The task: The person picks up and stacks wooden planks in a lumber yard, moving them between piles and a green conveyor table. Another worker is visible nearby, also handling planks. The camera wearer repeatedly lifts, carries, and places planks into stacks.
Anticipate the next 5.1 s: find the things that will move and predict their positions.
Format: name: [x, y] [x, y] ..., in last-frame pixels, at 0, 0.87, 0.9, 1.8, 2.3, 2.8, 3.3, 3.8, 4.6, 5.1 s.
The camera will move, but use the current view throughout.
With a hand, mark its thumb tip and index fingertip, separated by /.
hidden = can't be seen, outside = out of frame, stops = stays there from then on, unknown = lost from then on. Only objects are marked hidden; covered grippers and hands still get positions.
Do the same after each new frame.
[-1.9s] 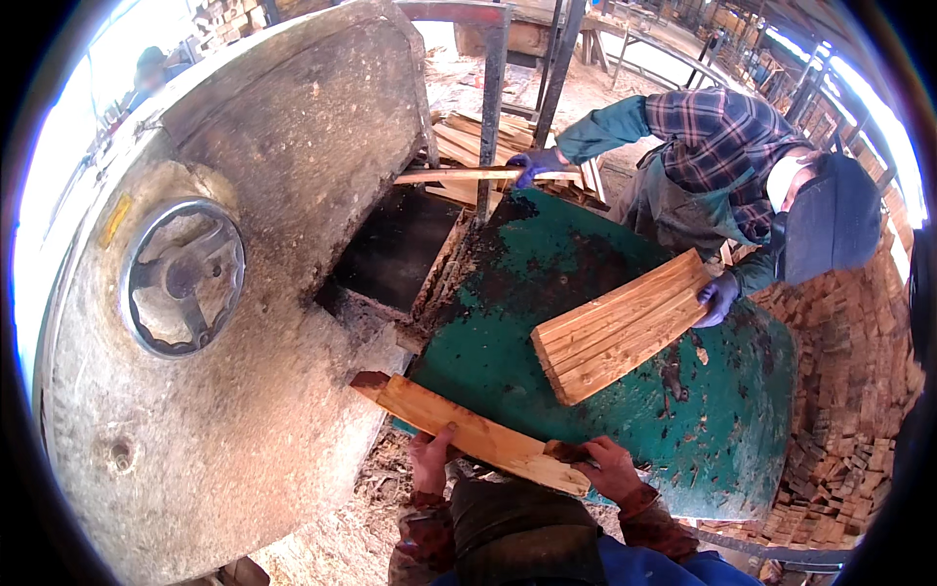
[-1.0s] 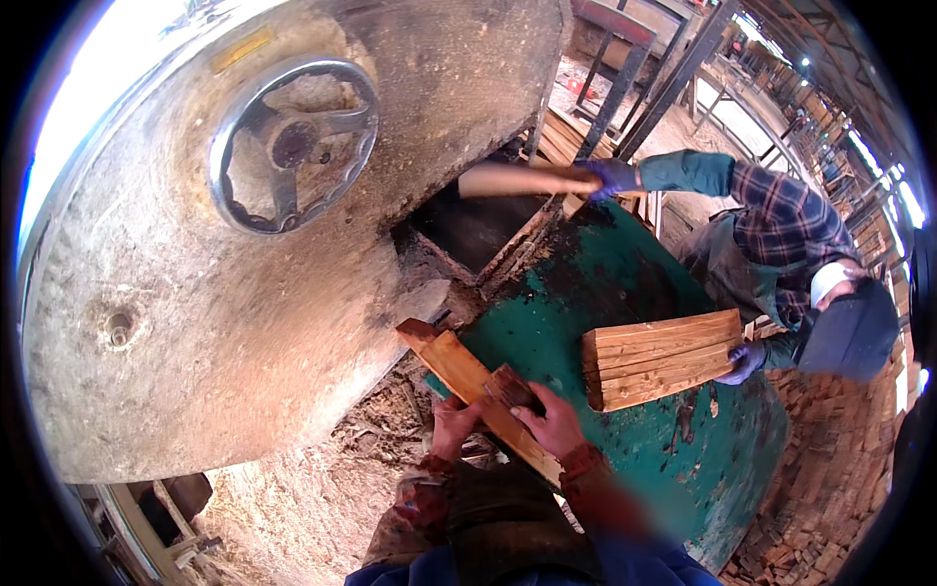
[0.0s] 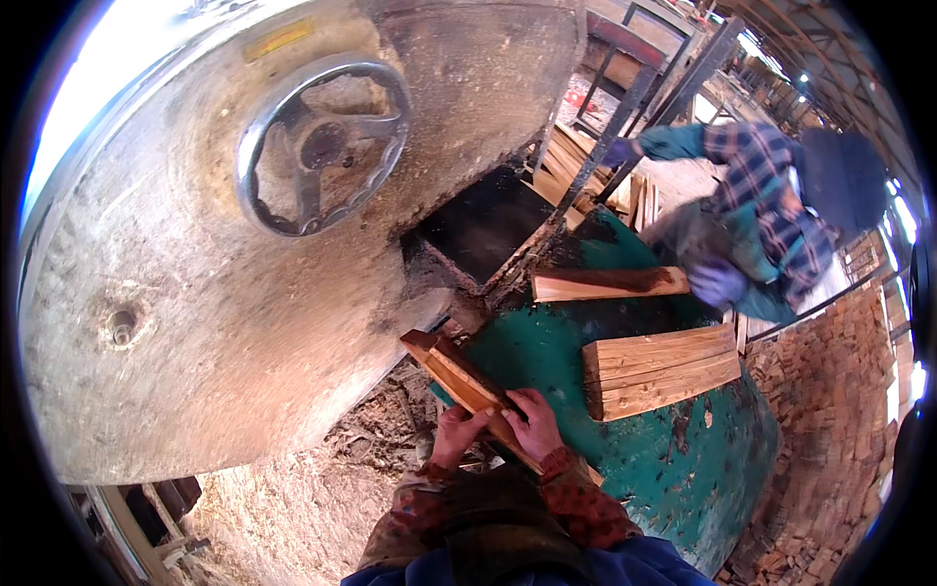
orange plank with dark tip: [476, 401] [466, 406] [466, 406] [463, 401] [463, 402] [460, 401] [460, 400] [463, 400] [459, 426] [458, 429]
short dark bark offcut: [468, 374] [457, 368] [457, 368] [456, 365] [457, 366] [455, 365] [456, 365] [457, 365] [450, 389] [448, 393]
left hand: [490, 409]/[489, 403] [484, 402]/[478, 401] [484, 402]/[478, 400] [486, 397]/[480, 397] [482, 398]/[478, 398] [481, 398]/[476, 398] [482, 398]/[476, 398] [484, 399]/[478, 398] [481, 422]/[479, 423] [480, 424]/[477, 427]
right hand: [507, 410]/[509, 391] [494, 422]/[491, 403] [494, 423]/[491, 403] [494, 423]/[494, 399] [494, 423]/[494, 399] [492, 423]/[494, 399] [494, 423]/[494, 399] [494, 422]/[495, 399] [489, 445]/[490, 423] [490, 452]/[491, 427]

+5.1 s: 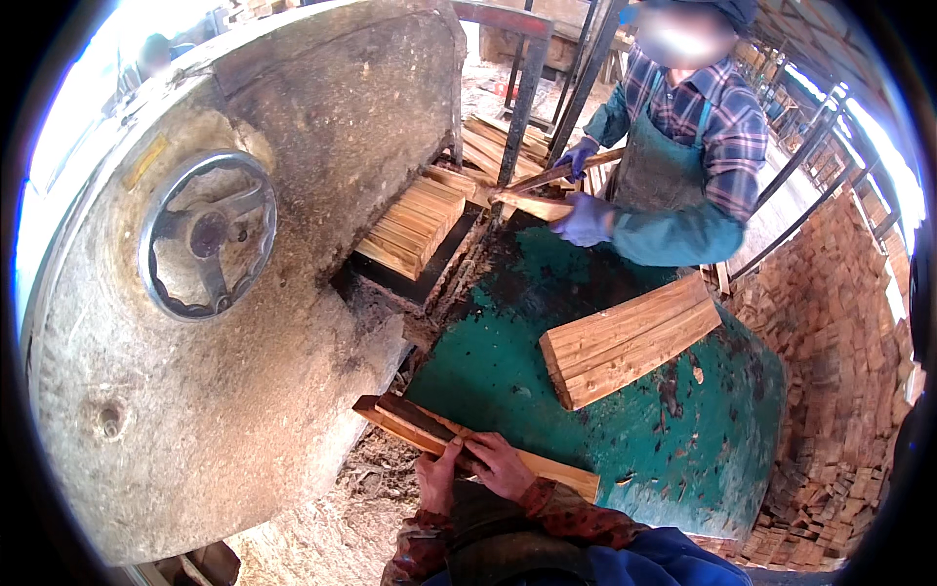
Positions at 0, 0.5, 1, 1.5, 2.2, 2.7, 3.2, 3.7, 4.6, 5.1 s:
orange plank with dark tip: [436, 448] [452, 460] [450, 459] [454, 469] [451, 468] [456, 471] stops
orange slab with dark stain: [545, 469] [545, 469] [482, 419] [469, 431] [475, 454] [481, 455] [483, 455] [487, 459] [482, 450] [484, 452]
thick reddish bark slab: [556, 173] [556, 173] [556, 173] [556, 173] [556, 173] [556, 173] [556, 173] [485, 307] [471, 408] [457, 411]
yellowish plank: hidden [423, 289] [423, 289] [423, 289] [423, 289] [423, 289] [423, 289] [423, 289] [423, 289] [461, 329]
left hand: [455, 439]/[456, 441] [458, 446]/[454, 443] [456, 445]/[451, 441] [447, 450]/[444, 445] [443, 451]/[444, 449] [449, 455]/[449, 449] stops
right hand: [472, 464]/[466, 440] [492, 474]/[491, 446] [501, 451]/[498, 417] [523, 462]/[519, 422] [517, 483]/[519, 447] [506, 484]/[504, 452] [522, 460]/[523, 426] [525, 350]/[528, 298] [512, 447]/[514, 407] [554, 395]/[565, 351]

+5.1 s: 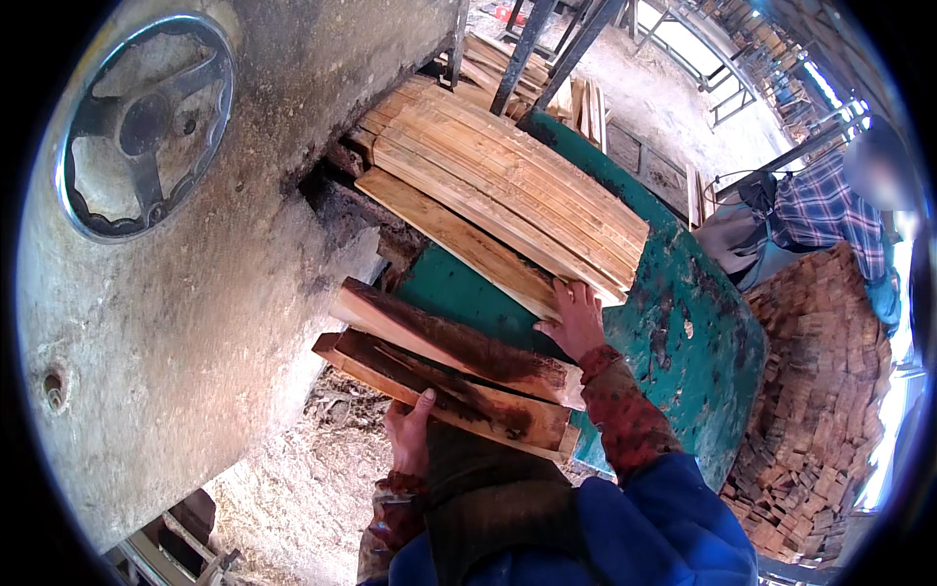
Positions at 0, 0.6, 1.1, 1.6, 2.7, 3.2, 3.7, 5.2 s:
yellowish plank: [461, 243] [459, 312] [405, 376] [392, 383] [425, 379] [411, 389] [378, 377] [392, 387]
dark bark strip: [344, 158] [344, 158] [344, 158] [344, 158] [632, 246] [465, 334] [407, 322] [454, 330]
pale wood-grain plank: hidden hidden [348, 179] [348, 179] [348, 179] [348, 179] [348, 179] [403, 279]
right hand: [541, 329]/[558, 283] [557, 398]/[571, 346] [523, 443]/[528, 394] [435, 246]/[446, 207] [794, 258]/[786, 235] [418, 235]/[420, 230] [406, 284]/[403, 247] [525, 329]/[513, 300]

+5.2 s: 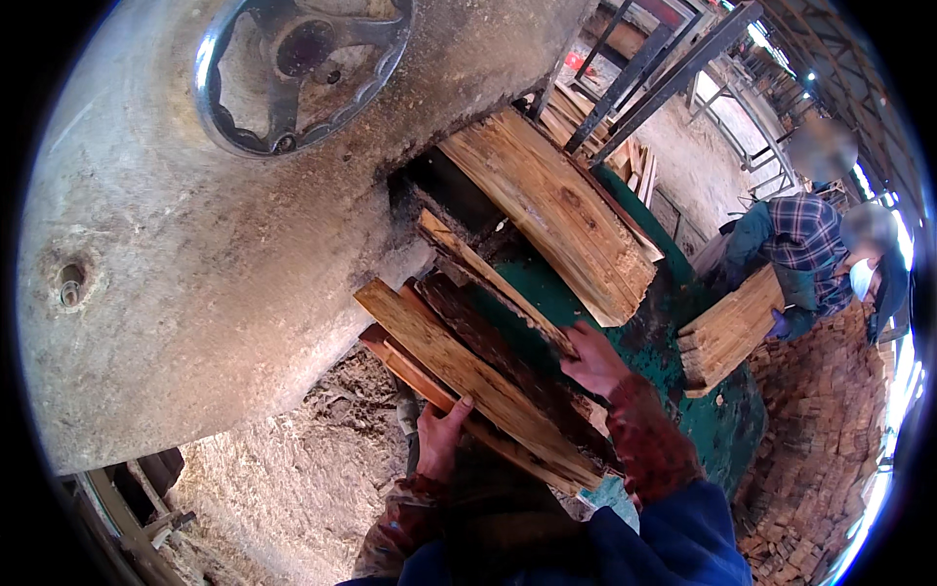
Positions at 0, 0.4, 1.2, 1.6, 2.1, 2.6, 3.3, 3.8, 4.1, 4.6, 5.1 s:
yellowish plank: [476, 381] [457, 381] [458, 392] [458, 396] [459, 401] [461, 400] [466, 396] stops
pale wood-grain plank: [498, 286] [519, 366] [532, 367] [530, 375] [526, 377] [529, 373] [512, 360] [511, 360] [502, 361] [499, 361] [495, 353]
brown plank with knot: [622, 217] [622, 217] [622, 217] [622, 217] [612, 222] [659, 239] [597, 326] [498, 327] stops
smooth tan plank: hidden hidden [499, 170] [499, 170] [499, 170] [499, 170] [499, 170] [499, 170] [499, 170] [496, 198] [506, 226]
left hand: [466, 398]/[458, 393] [465, 398]/[457, 392] [456, 398]/[451, 391] [447, 398]/[443, 390] [447, 401]/[442, 397] [448, 402]/[442, 397] [458, 400]/[450, 397] [463, 398]/[455, 397] stops
right hand: [564, 361]/[558, 333] [524, 411]/[530, 371] [512, 429]/[522, 393] [630, 323]/[642, 302] [653, 268]/[657, 283] [709, 279]/[716, 293] [684, 389]/[681, 390] [577, 370]/[575, 367] [578, 379]/[576, 365] [535, 281]/[549, 251] [561, 306]/[581, 303]

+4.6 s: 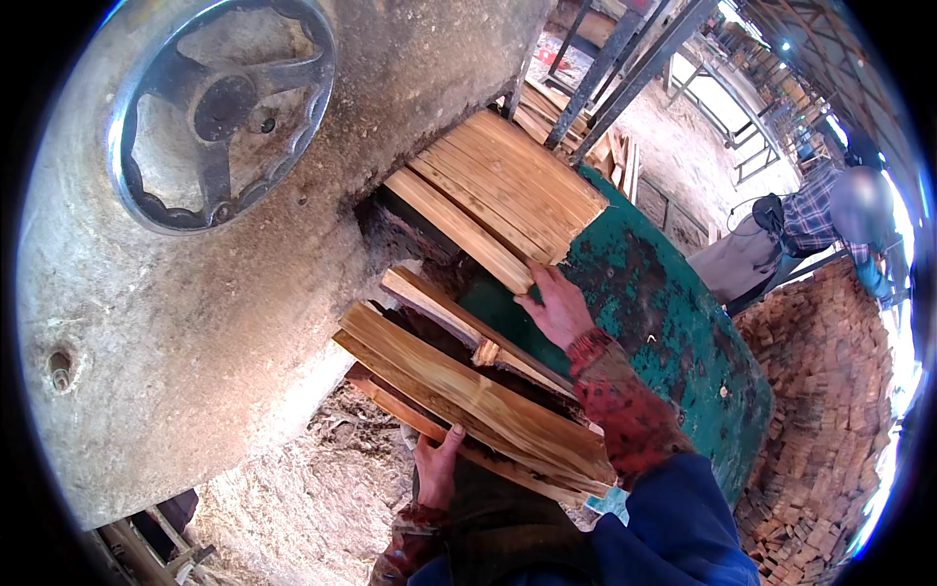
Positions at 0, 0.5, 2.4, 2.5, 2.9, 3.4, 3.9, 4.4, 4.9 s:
orange plank with dark tip: [460, 447] [461, 448] [440, 456] [438, 457] [422, 467] [422, 494] [516, 544] [619, 583] outside
dark bark strip: [498, 378] [498, 378] hidden hidden [476, 422] [489, 465] [611, 521] outside outside
pale wood-grain plank: [480, 398] [479, 396] [470, 422] [469, 423] [459, 441] [453, 472] [545, 529] outside outside
brown plank with knot: [490, 346] [490, 346] [482, 361] [481, 363] [493, 403] [492, 441] [579, 507] outside outside
smooth tan plank: [460, 230] [476, 255] [535, 382] [533, 387] [521, 448] [539, 471] [645, 546] outside outside
left hand: [458, 426]/[447, 421] [460, 425]/[451, 419] [436, 429]/[451, 416] [436, 430]/[452, 417] [431, 460]/[452, 445] [434, 492]/[440, 477] [499, 541]/[511, 522] outside/[585, 577] outside
right hand: [519, 299]/[531, 265] [549, 320]/[570, 314] [525, 435]/[536, 390] [524, 439]/[536, 393] [494, 492]/[508, 454] [480, 532]/[506, 490] outside/[596, 564] outside outside

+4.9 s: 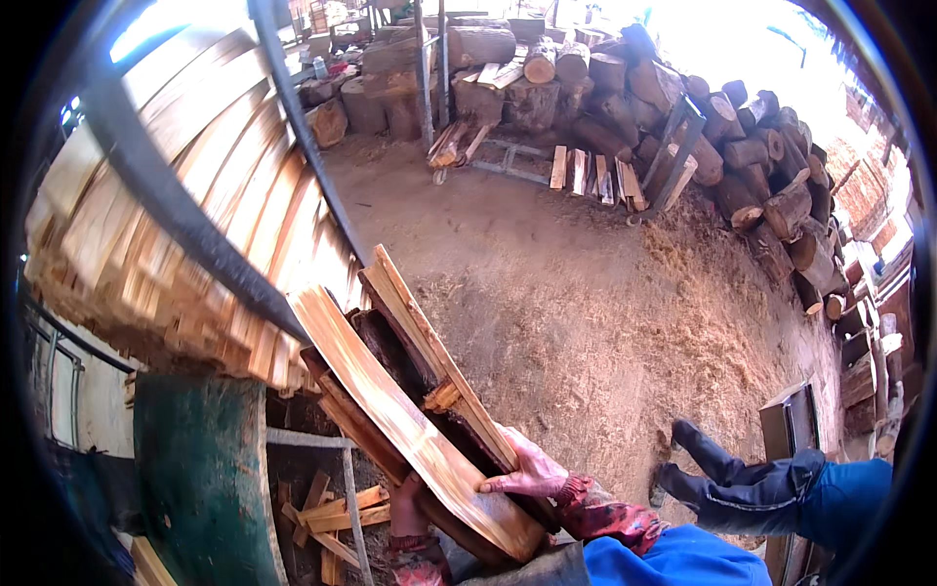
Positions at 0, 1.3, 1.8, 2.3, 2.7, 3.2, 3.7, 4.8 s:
orange plank with dark tip: [388, 459] [448, 160] [452, 120] [466, 113] [477, 133] [464, 131] [462, 137] [458, 148]
yellowish plank: hidden hidden hidden [474, 112] [486, 133] [473, 132] [474, 146] hidden
dark bark strip: [417, 388] [474, 145] [481, 117] [495, 112] [503, 126] [486, 127] hidden [479, 150]
pale wood-grain plank: [410, 432] [459, 169] [469, 133] [482, 126] [494, 142] [478, 140] [482, 153] [488, 168]
brown plank with knot: [442, 394] [476, 140] [481, 106] [495, 104] [503, 127] [489, 130] [491, 145] [501, 167]
smooth tan plank: [448, 363] [483, 134] [488, 102] [500, 103] [509, 126] [495, 130] [496, 145] [508, 165]
left hand: [418, 472]/[414, 452] [456, 161]/[462, 169] [461, 124]/[468, 135] [474, 111]/[477, 122] [485, 128]/[489, 140] [472, 125]/[472, 138] [473, 139]/[459, 137] [459, 147]/[455, 144]
right hand: [482, 492]/[486, 423] [492, 162]/[494, 162] [485, 113]/[489, 117] [492, 109]/[496, 117] [501, 127]/[504, 138] [482, 131]/[485, 140] [483, 161]/[495, 163] [496, 167]/[505, 175]

